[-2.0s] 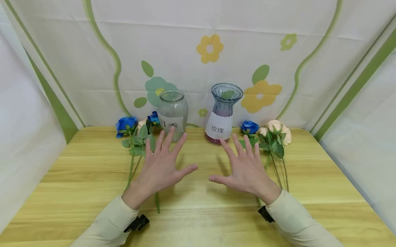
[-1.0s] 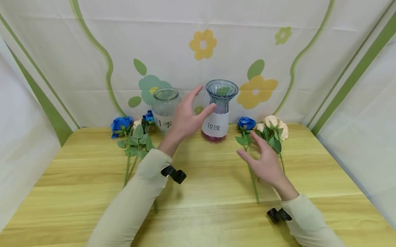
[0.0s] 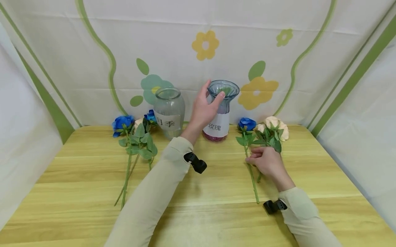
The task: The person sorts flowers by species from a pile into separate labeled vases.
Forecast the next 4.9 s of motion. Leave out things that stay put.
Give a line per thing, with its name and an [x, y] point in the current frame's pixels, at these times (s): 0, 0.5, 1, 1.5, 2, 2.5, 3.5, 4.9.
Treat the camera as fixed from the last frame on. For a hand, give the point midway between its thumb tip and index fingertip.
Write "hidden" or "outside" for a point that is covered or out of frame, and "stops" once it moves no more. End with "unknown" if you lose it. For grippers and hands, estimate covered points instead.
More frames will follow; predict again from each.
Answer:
blue rose with long green stem: [247, 146] [247, 146] [247, 145] [262, 120] [307, 108] [315, 104] [314, 83] [277, 66]
right hand: [249, 156] [246, 160] [248, 156] [254, 133] [275, 109] [288, 99] [281, 83] [245, 80]

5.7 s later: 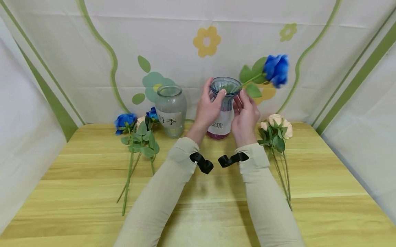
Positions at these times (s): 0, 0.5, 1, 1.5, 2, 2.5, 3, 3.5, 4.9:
blue rose with long green stem: [254, 78] [245, 83] stops
left hand: [218, 82] [219, 81] [218, 81] [217, 82] [205, 96] [186, 112] [161, 125] [140, 134] [135, 151]
right hand: [243, 88] [244, 100] [238, 111] [232, 113] stops

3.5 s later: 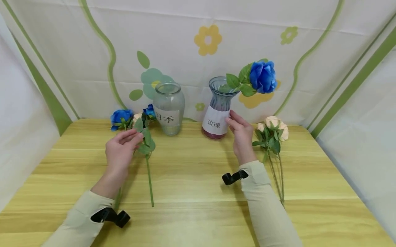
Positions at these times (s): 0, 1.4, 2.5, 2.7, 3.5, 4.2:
blue rose with long green stem: [125, 128] [129, 141] [121, 126] [119, 122] [116, 89] [117, 67]
left hand: [137, 132] [130, 148] [123, 129] [122, 126] [136, 94] [145, 68]

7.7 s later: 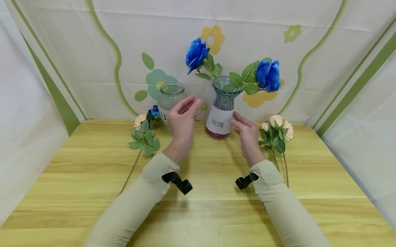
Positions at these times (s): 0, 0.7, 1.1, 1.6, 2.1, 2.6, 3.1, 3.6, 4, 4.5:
dark blue rose with dark leaves: [151, 121] [151, 121] [151, 121] [151, 121] [151, 126] [151, 127] [145, 126] [131, 112] [126, 106] [121, 95]
left hand: [196, 97] [153, 124] [143, 137] [140, 146] [142, 152] [141, 152] [138, 143] [134, 127] [135, 117] [147, 101]

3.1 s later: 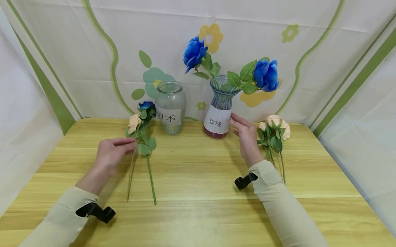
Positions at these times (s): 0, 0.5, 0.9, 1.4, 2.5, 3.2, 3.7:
dark blue rose with dark leaves: [142, 126] [128, 110] [122, 105] [117, 94] [130, 71] [157, 65] [163, 60]
left hand: [134, 142] [131, 126] [132, 116] [144, 100] [163, 76] [188, 73] [191, 70]

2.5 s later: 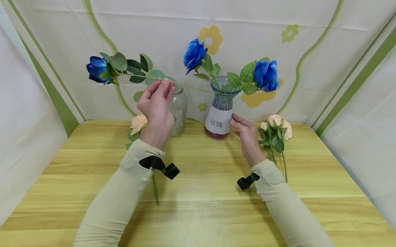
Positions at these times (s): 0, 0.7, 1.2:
dark blue rose with dark leaves: [131, 74] [157, 68] [163, 62]
left hand: [164, 78] [188, 75] [191, 71]

